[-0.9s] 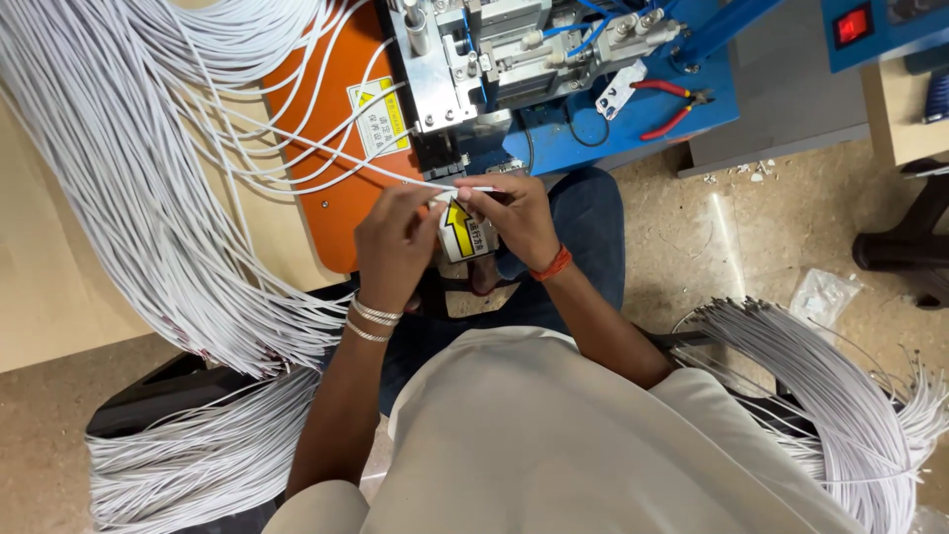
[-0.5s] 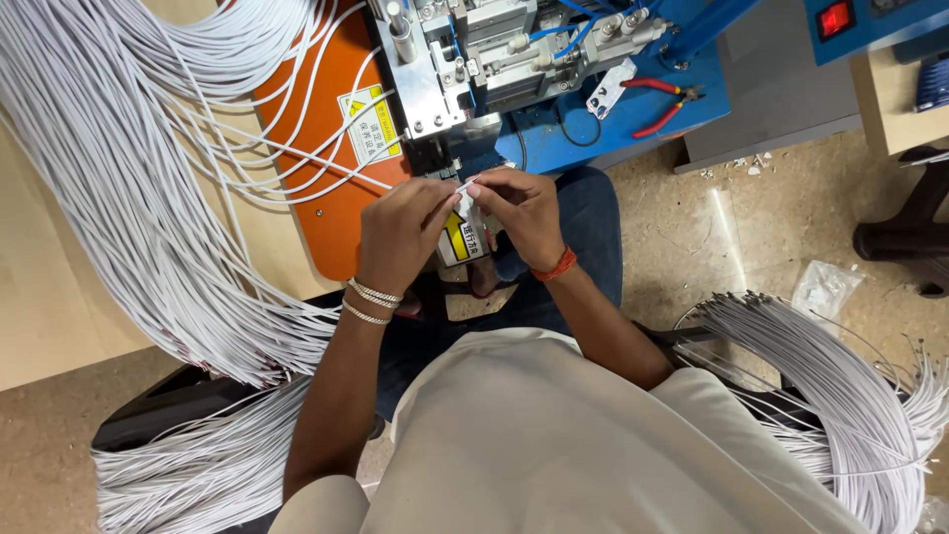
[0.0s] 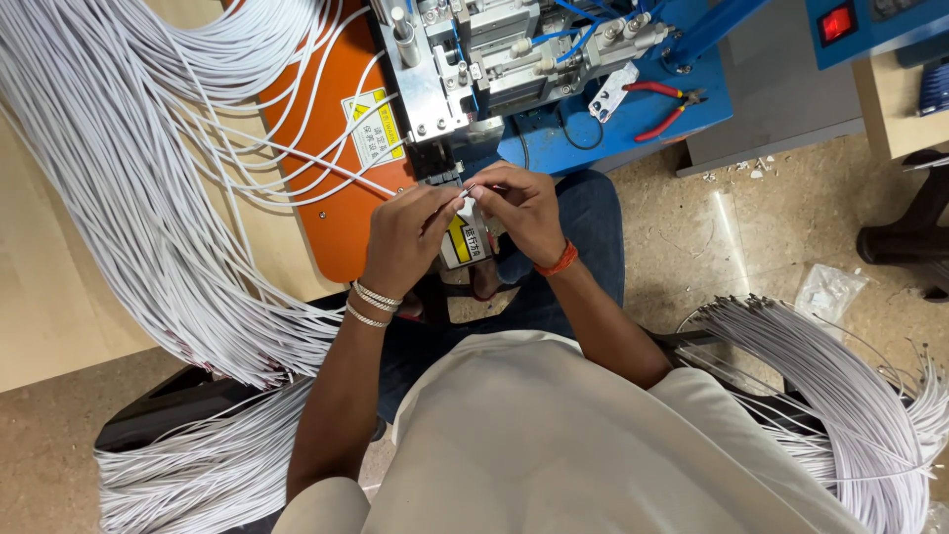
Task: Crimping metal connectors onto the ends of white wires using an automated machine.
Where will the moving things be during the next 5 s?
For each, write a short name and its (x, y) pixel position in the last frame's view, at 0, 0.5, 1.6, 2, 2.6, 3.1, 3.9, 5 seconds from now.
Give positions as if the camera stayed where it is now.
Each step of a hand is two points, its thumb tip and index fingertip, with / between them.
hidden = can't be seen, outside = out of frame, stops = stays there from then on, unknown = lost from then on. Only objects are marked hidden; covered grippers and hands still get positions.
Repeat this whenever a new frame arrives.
white wire: (326, 166) (320, 165) (314, 194) (304, 201) (297, 194) (297, 196) (300, 183) (300, 183)
white wire: hidden hidden hidden hidden hidden hidden (229, 181) (329, 174)
left hand: (463, 202)/(460, 192) (462, 204)/(454, 196) (442, 197)/(453, 166) (424, 192)/(430, 174) (411, 193)/(418, 177) (407, 192)/(412, 180) (263, 203)/(231, 188) (429, 206)/(444, 226)
right hand: (476, 190)/(469, 184) (475, 186)/(475, 188) (472, 161)/(472, 162) (470, 164)/(469, 162) (468, 155)/(473, 151) (468, 155)/(474, 157) (512, 149)/(514, 158) (464, 187)/(454, 184)

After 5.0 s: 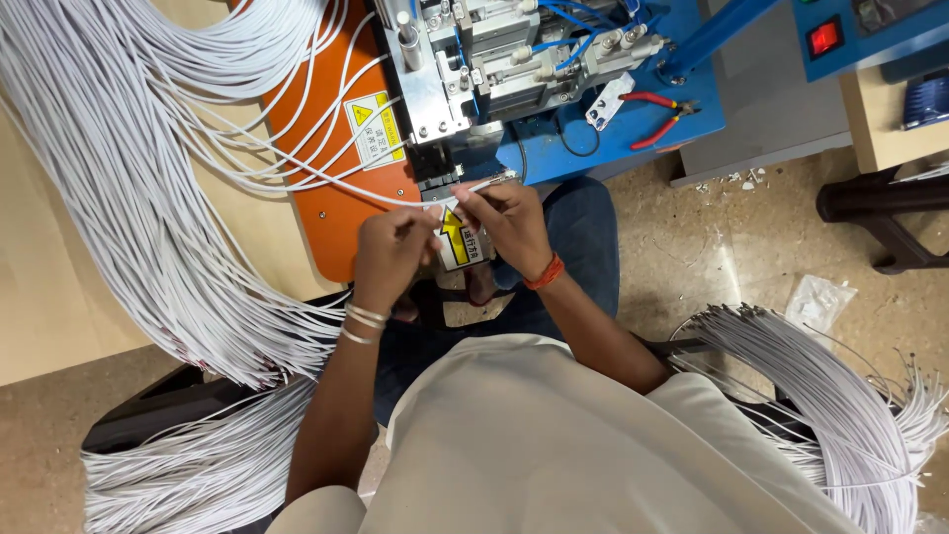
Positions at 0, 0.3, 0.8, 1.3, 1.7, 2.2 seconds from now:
white wire: (329, 179) (320, 192) (317, 212) (316, 225) (312, 221) (320, 219)
left hand: (428, 213)/(443, 233) (462, 205)/(455, 198) (463, 209)/(448, 211) (456, 209)/(439, 210) (445, 197)/(450, 177) (445, 199)/(457, 171)
right hand: (463, 195)/(453, 192) (457, 214)/(451, 205) (466, 200)/(462, 194) (460, 192)/(462, 190) (472, 175)/(469, 172) (471, 170)/(469, 171)

